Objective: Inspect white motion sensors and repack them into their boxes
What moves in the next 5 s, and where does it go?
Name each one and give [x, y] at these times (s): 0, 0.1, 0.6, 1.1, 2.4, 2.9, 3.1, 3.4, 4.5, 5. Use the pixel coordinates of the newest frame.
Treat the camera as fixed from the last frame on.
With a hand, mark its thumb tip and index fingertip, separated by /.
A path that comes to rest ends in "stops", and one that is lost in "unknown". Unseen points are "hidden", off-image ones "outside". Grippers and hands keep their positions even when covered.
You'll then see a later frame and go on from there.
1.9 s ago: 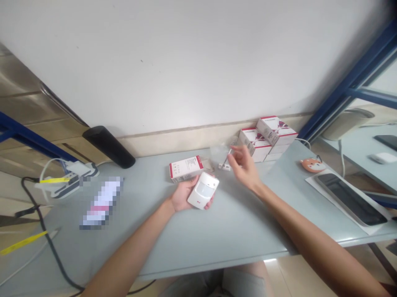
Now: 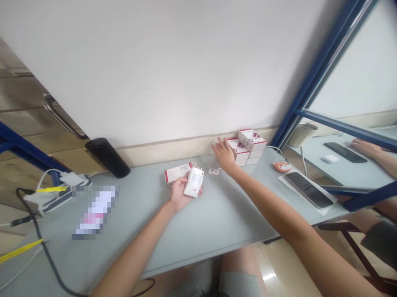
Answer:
clear plastic bag: [209, 159] [209, 159] [209, 159] [212, 163] [213, 162] [212, 166] [211, 166] [214, 167] [210, 165] [201, 165]
left hand: [189, 180]/[196, 171] [189, 180]/[196, 170] [189, 180]/[197, 170] [189, 179]/[198, 170] [189, 180]/[201, 171] [191, 181]/[202, 174] [192, 180]/[202, 170] [193, 179]/[200, 167] [196, 179]/[201, 176] [197, 176]/[199, 171]
right hand: [220, 156]/[213, 146] [220, 155]/[212, 147] [223, 158]/[215, 152] [224, 160]/[216, 153] [226, 157]/[218, 153] [223, 160]/[214, 156] [223, 160]/[215, 156] [227, 159]/[217, 157] [215, 161]/[215, 149] [201, 174]/[201, 173]

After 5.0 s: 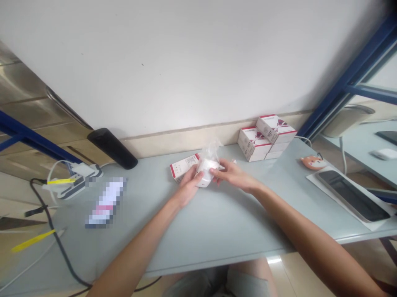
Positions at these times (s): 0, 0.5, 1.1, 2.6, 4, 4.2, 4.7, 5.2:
white motion sensor: [207, 173] [213, 169] [215, 173] [214, 172] [198, 162] [195, 161] [199, 163] [210, 167]
clear plastic bag: [210, 158] [212, 163] [215, 169] [214, 170] [200, 162] [199, 160] [202, 163] [211, 166]
left hand: [204, 172]/[207, 166] [209, 178]/[207, 167] [213, 183]/[212, 172] [214, 186]/[212, 173] [200, 165]/[201, 159] [200, 167]/[199, 158] [195, 168]/[173, 147] [203, 178]/[200, 163]

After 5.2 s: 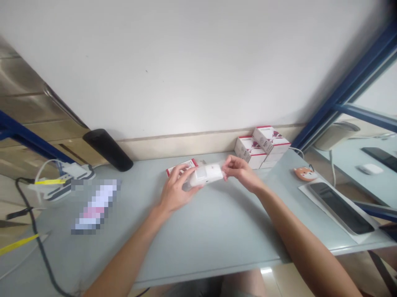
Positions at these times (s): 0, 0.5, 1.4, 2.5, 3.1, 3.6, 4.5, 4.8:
white motion sensor: [207, 174] [206, 182] [199, 175] [218, 153] [213, 156] [211, 155] hidden hidden
clear plastic bag: [208, 173] [207, 181] [201, 174] [219, 151] [214, 153] [212, 152] hidden hidden
red and white sensor box: [180, 169] [180, 169] [180, 169] [197, 176] [193, 174] [191, 174] [192, 172] [194, 174]
left hand: [199, 184]/[197, 170] [197, 174]/[203, 177] [188, 168]/[190, 185] [195, 184]/[198, 171] [191, 181]/[195, 173] [193, 181]/[194, 173] stops
right hand: [220, 168]/[227, 169] [218, 170]/[219, 174] [213, 174]/[216, 173] [214, 165]/[226, 148] [211, 171]/[223, 158] [212, 168]/[215, 163] [215, 166]/[208, 163] [207, 179]/[204, 171]

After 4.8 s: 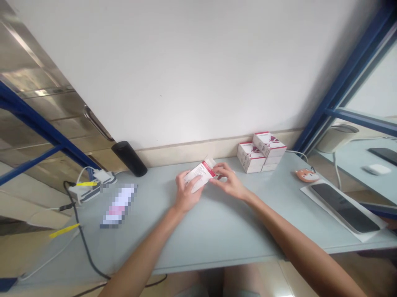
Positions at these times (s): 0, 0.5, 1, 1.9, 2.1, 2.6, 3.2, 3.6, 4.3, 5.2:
red and white sensor box: [199, 176] [205, 175] [203, 175] [203, 176] [202, 174] [203, 175] [206, 176] [202, 172] [208, 180] [206, 184]
small white mounting bracket: hidden [226, 176] [217, 175] [203, 172] [199, 169] [202, 171] [206, 174] [202, 171] [209, 173] hidden
small screw packet: hidden hidden hidden hidden [234, 168] [229, 159] [213, 171] hidden hidden hidden
left hand: [201, 184]/[201, 176] [204, 183]/[201, 171] [205, 182]/[196, 171] [205, 184]/[197, 179] [203, 181]/[191, 174] [205, 182]/[197, 179] [208, 185]/[203, 180] [205, 182]/[190, 171] [208, 187]/[204, 176] [208, 187]/[204, 175]
right hand: [210, 179]/[208, 173] [220, 174]/[217, 159] [225, 169]/[221, 168] [218, 173]/[209, 168] [230, 169]/[225, 168] [230, 161]/[223, 155] [215, 173]/[214, 174] [214, 173]/[213, 162] [216, 175]/[218, 160] [213, 177]/[207, 173]

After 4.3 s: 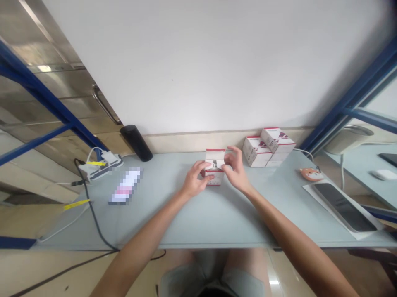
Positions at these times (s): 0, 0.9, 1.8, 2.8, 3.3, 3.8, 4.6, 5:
red and white sensor box: [215, 171] [212, 174] [208, 168] [191, 158] stops
red and white sensor box: [257, 148] [257, 148] [257, 148] [253, 147] [253, 149] [248, 147] [213, 172] [216, 173]
left hand: [212, 177]/[210, 167] [212, 178]/[209, 166] [200, 167]/[197, 159] [191, 167]/[197, 159] [188, 168]/[195, 159] [208, 175]/[217, 169] [213, 178]/[208, 162] [213, 181]/[217, 169]
right hand: [222, 166]/[226, 153] [219, 169]/[213, 164] [213, 175]/[210, 164] [249, 155]/[250, 144] [251, 159]/[248, 148] [248, 158]/[244, 146] [219, 171]/[216, 160] [219, 175]/[219, 167]

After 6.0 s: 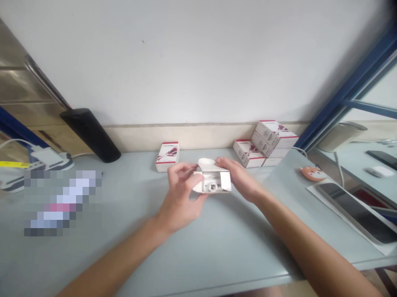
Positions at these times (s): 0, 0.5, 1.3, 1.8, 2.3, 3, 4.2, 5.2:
red and white sensor box: [212, 180] [210, 179] [198, 168] [198, 166] [203, 168] [199, 170] [203, 178] [203, 147]
small white mounting bracket: [212, 186] [211, 183] [203, 169] [225, 161] hidden hidden hidden [222, 170]
white motion sensor in plastic bag: hidden hidden hidden hidden hidden hidden [211, 173] [248, 141]
left hand: [205, 188]/[206, 180] [196, 183]/[207, 185] [192, 176]/[201, 172] [192, 174]/[199, 170] [191, 175]/[200, 170] [187, 176]/[201, 172] [202, 186]/[216, 180] [204, 152]/[213, 133]
right hand: [216, 164]/[220, 171] [221, 155]/[216, 156] [210, 173]/[201, 166] [220, 159]/[221, 155] [223, 162]/[217, 160] [209, 175]/[205, 174] [209, 169]/[204, 172] [269, 137]/[261, 141]

